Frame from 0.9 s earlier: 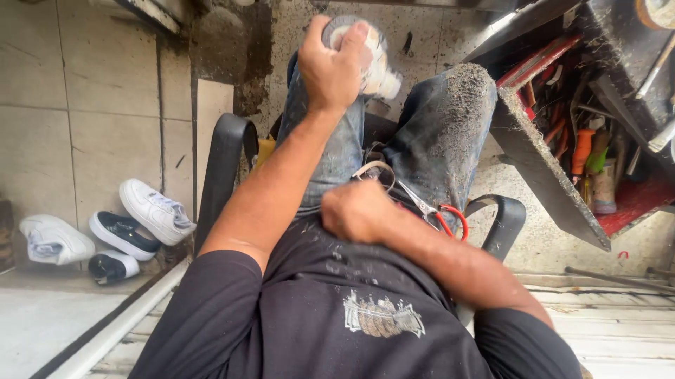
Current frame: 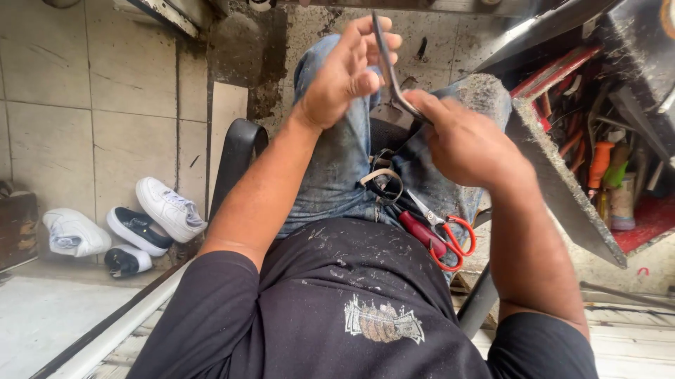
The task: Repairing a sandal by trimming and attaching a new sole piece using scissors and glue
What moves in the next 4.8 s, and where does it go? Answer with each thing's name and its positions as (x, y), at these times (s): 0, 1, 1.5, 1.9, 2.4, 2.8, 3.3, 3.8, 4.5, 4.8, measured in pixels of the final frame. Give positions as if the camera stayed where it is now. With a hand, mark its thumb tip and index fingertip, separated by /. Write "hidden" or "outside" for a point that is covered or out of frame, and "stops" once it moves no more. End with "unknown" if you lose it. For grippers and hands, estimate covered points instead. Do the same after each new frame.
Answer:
dark heeled sandal sole: (392, 79) outside outside stops
black wedge sandal with tan straps: hidden hidden hidden hidden outside (402, 129) (388, 118) stops
orange-handled scissors: (437, 225) (437, 225) (437, 225) (437, 225) (437, 225) (437, 225) (438, 214) (442, 217) outside outside
left hand: (372, 80)/(389, 29) (437, 60)/(432, 40) (441, 64)/(433, 51) (432, 58)/(426, 48) (419, 14)/outside (355, 78)/(355, 56) (340, 102)/(334, 67) unknown
right hand: (432, 129)/(404, 94) outside outside unknown

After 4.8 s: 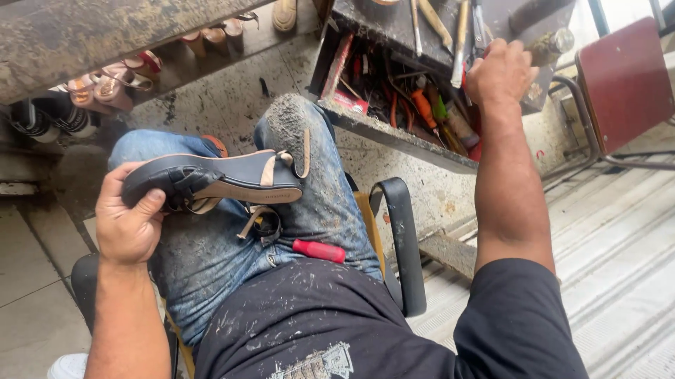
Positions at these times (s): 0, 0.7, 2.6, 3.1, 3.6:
left hand: (161, 192)/(143, 168) (160, 188)/(146, 163) (162, 176)/(146, 154) (163, 177)/(148, 156) (162, 181)/(144, 157)
right hand: (480, 57)/(486, 55) outside unknown

